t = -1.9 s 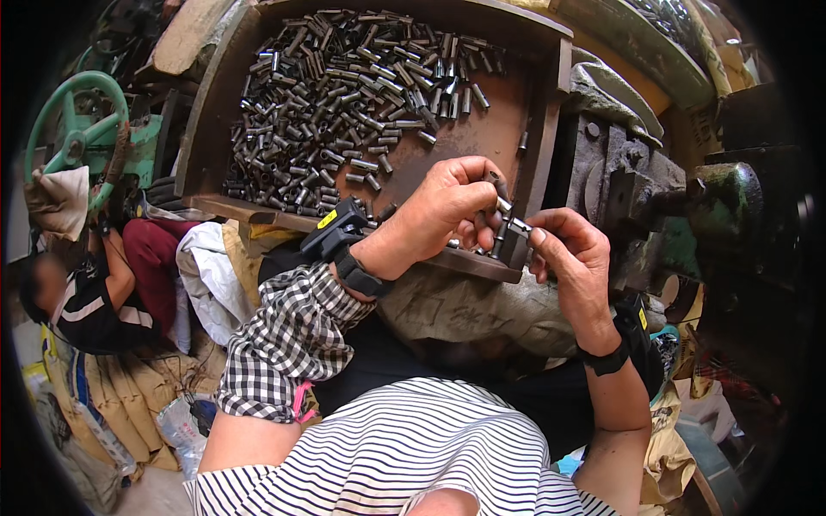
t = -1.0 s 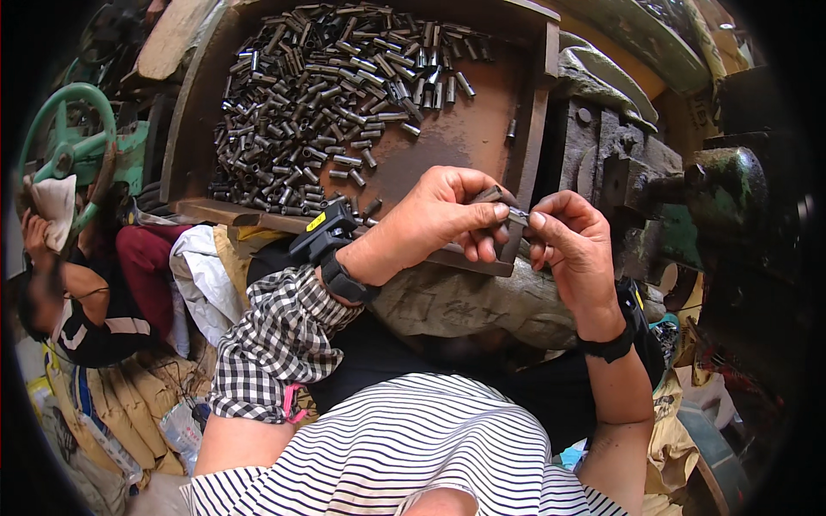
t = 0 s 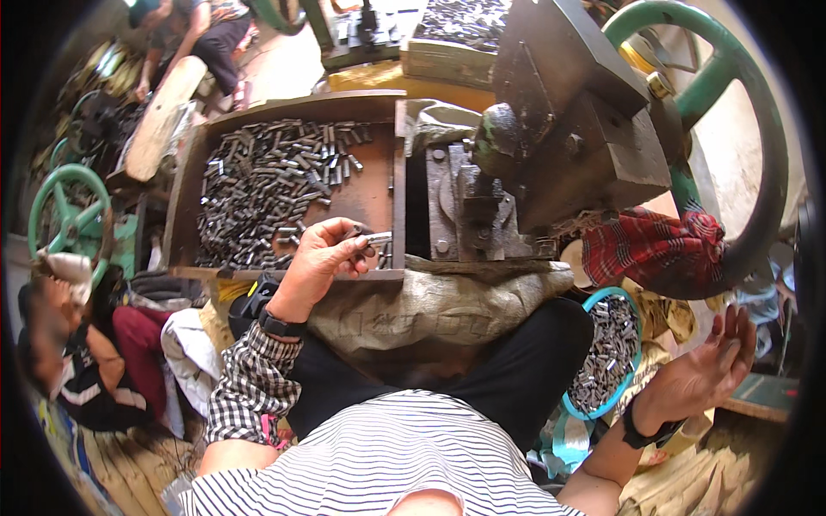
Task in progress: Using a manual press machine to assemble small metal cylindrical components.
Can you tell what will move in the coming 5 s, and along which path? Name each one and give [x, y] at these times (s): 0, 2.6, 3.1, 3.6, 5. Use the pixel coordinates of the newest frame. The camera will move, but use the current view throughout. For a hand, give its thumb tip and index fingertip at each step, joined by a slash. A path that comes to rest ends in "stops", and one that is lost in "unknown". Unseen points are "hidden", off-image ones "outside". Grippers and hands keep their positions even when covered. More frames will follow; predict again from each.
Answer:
green press handwheel with red plaid cloth: [697, 155] hidden [714, 287] [664, 264] [664, 264]
shiny metal sleeve: [379, 237] [457, 188] [457, 187] hidden hidden
left hand: [360, 240]/[363, 234] [447, 187]/[453, 182] [453, 187]/[451, 183] [324, 225]/[324, 217] [360, 243]/[356, 240]

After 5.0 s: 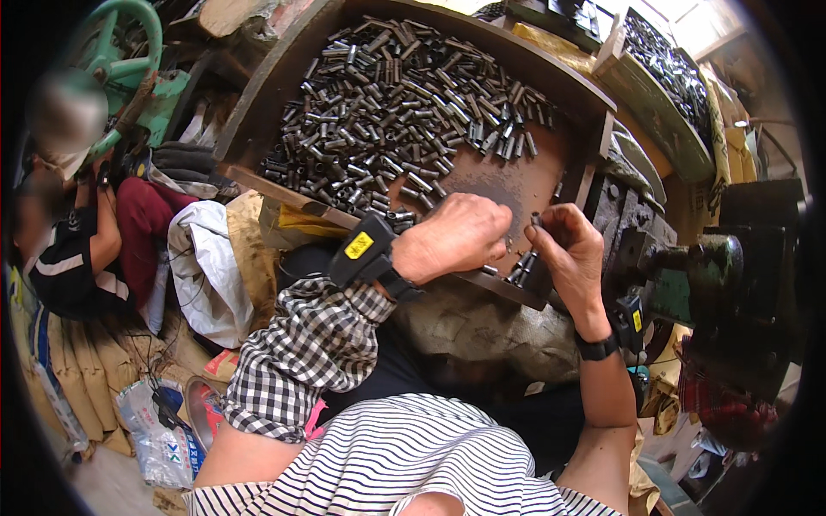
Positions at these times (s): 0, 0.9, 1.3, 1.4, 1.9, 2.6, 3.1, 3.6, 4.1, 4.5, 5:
shiny metal sleeve: [536, 219] [552, 240] [557, 239] [555, 241] [557, 243] hidden hidden hidden hidden hidden hidden
small steel pin: hidden [537, 232] [543, 230] [544, 233] hidden hidden hidden hidden [518, 236] [531, 232] hidden
shiny metal sleeve: hidden hidden hidden hidden hidden hidden hidden [525, 253] [536, 252] [544, 246] [548, 253]
left hand: [495, 237]/[491, 230] [529, 217]/[538, 223] [532, 217]/[539, 221] [537, 221]/[542, 225] [545, 237]/[547, 230] [526, 270]/[542, 250] [475, 251]/[476, 231] [466, 235]/[460, 221] [517, 222]/[520, 220] [527, 220]/[532, 223] [541, 242]/[540, 244]
right hand: [531, 229]/[543, 219] [567, 246]/[566, 237] [573, 244]/[571, 237] [573, 245]/[571, 238] [577, 248]/[572, 240] [538, 255]/[542, 230] [520, 258]/[518, 253] [534, 266]/[541, 256] [551, 254]/[546, 251] [561, 247]/[554, 246] [564, 250]/[560, 249]

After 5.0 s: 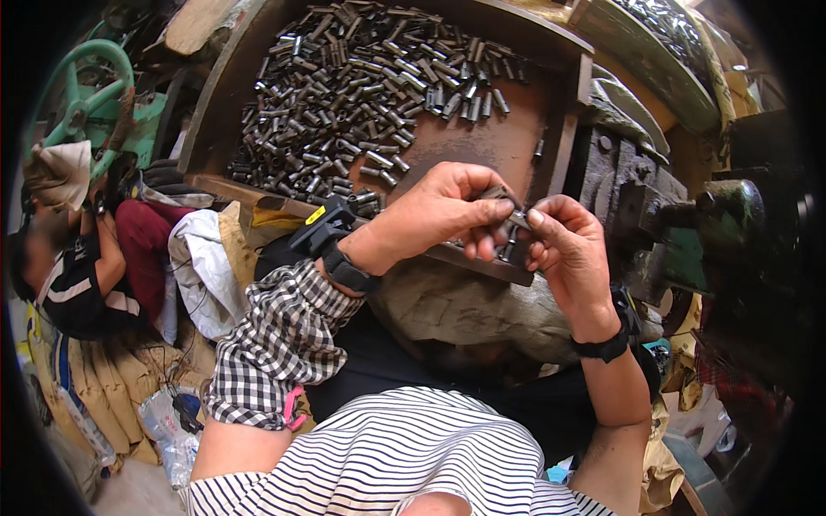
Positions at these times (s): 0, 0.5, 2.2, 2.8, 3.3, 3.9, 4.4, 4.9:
green press handwheel with red plaid cloth: [736, 383] [736, 383] [767, 403] [766, 420] hidden hidden [760, 403] [760, 403]
shiny metal sleeve: [520, 218] [504, 196] [623, 203] [610, 192] [635, 203] hidden hidden hidden
left hand: [508, 206]/[510, 208] [487, 187]/[487, 187] [625, 201]/[621, 195] [616, 202]/[605, 185] [630, 199]/[628, 193] [568, 171]/[562, 161] [422, 220]/[425, 197] [439, 203]/[430, 188]
right hand: [539, 212]/[536, 212] [594, 272]/[592, 260] unknown

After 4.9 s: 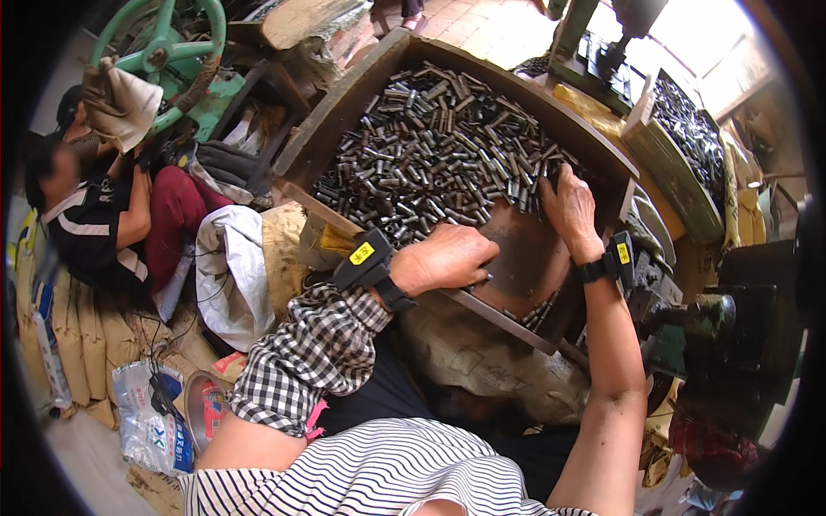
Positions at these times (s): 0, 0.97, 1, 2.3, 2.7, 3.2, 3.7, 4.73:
shiny metal sleeve: hidden [551, 294] [552, 295] [560, 296] [578, 297] [565, 290] [543, 344] hidden
small steel pin: hidden hidden hidden [556, 288] [558, 285] [557, 285] [541, 274] [512, 253]
left hand: [482, 273]/[477, 259] [531, 277]/[532, 274] [535, 283]/[537, 282] [557, 282]/[561, 281] [557, 280]/[558, 279] [558, 279]/[558, 282] [547, 351]/[557, 331] [494, 267]/[497, 262]
right hand: [544, 181]/[559, 178] [566, 288]/[566, 284] [567, 290]/[567, 286] [569, 304]/[574, 294] [588, 294]/[588, 283] [581, 293]/[581, 292] [554, 341]/[558, 331] [544, 272]/[542, 266]

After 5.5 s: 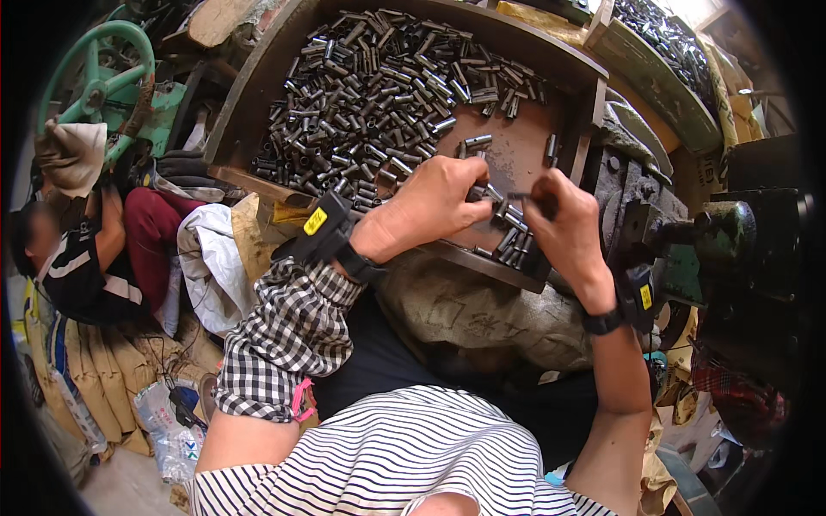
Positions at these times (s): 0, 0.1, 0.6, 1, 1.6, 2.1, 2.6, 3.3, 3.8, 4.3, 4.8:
small steel pin: [493, 193] [498, 195] [519, 201] [521, 199] [527, 198] [529, 197] hidden hidden hidden hidden [538, 209]
shiny metal sleeve: [519, 196] [532, 226] [535, 208] [543, 210] [540, 205] [541, 206] [536, 219] hidden hidden hidden hidden
left hand: [483, 196]/[481, 179] [496, 206]/[495, 200] [512, 188]/[516, 191] [513, 186]/[519, 187] [518, 187]/[525, 190] [521, 190]/[525, 194] [511, 230]/[536, 207] [495, 195]/[503, 178] [491, 204]/[496, 196] [490, 198]/[494, 191] [536, 204]/[536, 199]
right hand: [528, 205]/[537, 194] [540, 230]/[548, 224] [555, 212]/[548, 211] [541, 218]/[545, 210] [559, 206]/[545, 215] [558, 209]/[546, 225] [541, 222]/[534, 236] [526, 224]/[525, 215] [547, 231]/[556, 218] [551, 230]/[556, 218] [575, 214]/[572, 213]

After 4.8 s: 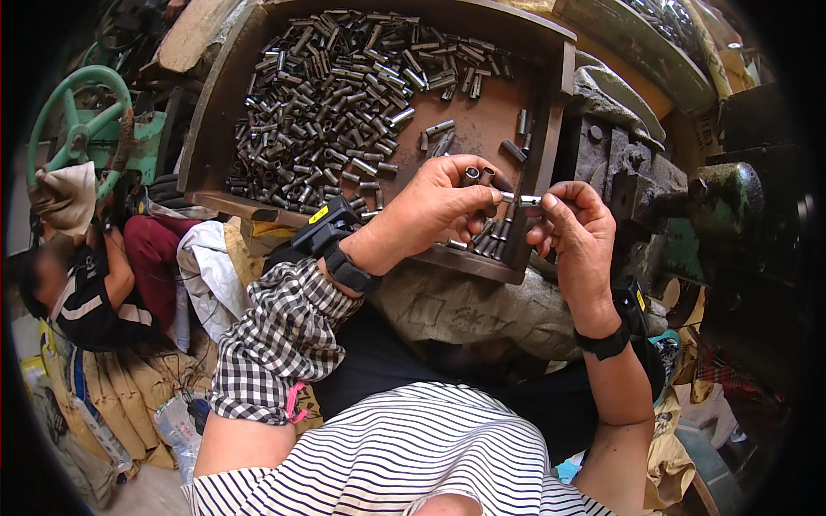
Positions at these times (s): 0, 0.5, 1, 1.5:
shiny metal sleeve: [530, 200] [525, 203] [518, 213] [499, 228]
left hand: [502, 192]/[505, 186] [497, 190]/[503, 193] [506, 199]/[510, 208] [486, 214]/[490, 206]
right hand: [550, 197]/[548, 196] [547, 200]/[543, 199] [533, 213]/[539, 212] [528, 237]/[532, 230]

